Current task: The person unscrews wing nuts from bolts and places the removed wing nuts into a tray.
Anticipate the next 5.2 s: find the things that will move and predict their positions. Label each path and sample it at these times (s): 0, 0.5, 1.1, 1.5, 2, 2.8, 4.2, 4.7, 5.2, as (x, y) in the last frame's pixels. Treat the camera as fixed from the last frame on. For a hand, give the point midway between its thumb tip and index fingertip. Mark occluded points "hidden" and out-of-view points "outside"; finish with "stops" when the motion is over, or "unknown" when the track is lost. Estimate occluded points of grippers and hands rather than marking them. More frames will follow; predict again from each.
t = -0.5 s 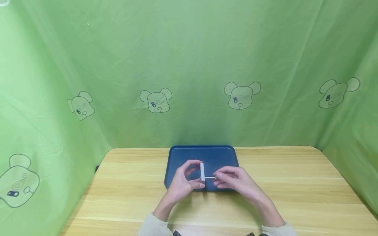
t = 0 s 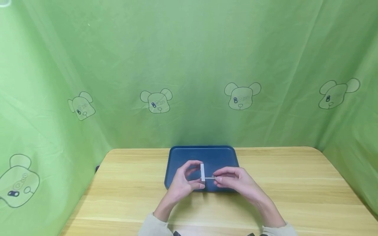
square metal plate with bolt: (203, 174) (203, 174) (203, 174) (203, 174) (203, 174) (202, 173) (207, 204) (204, 204) (204, 207)
small metal wing nut: (216, 178) (217, 177) (217, 177) (217, 178) (217, 178) (217, 177) (210, 176) (206, 172) (204, 170)
left hand: (212, 174) (212, 174) (212, 174) (212, 174) (212, 174) (211, 173) (216, 201) (212, 202) (212, 204)
right hand: (224, 176) (225, 176) (224, 177) (225, 175) (225, 174) (226, 177) (220, 172) (216, 168) (214, 168)

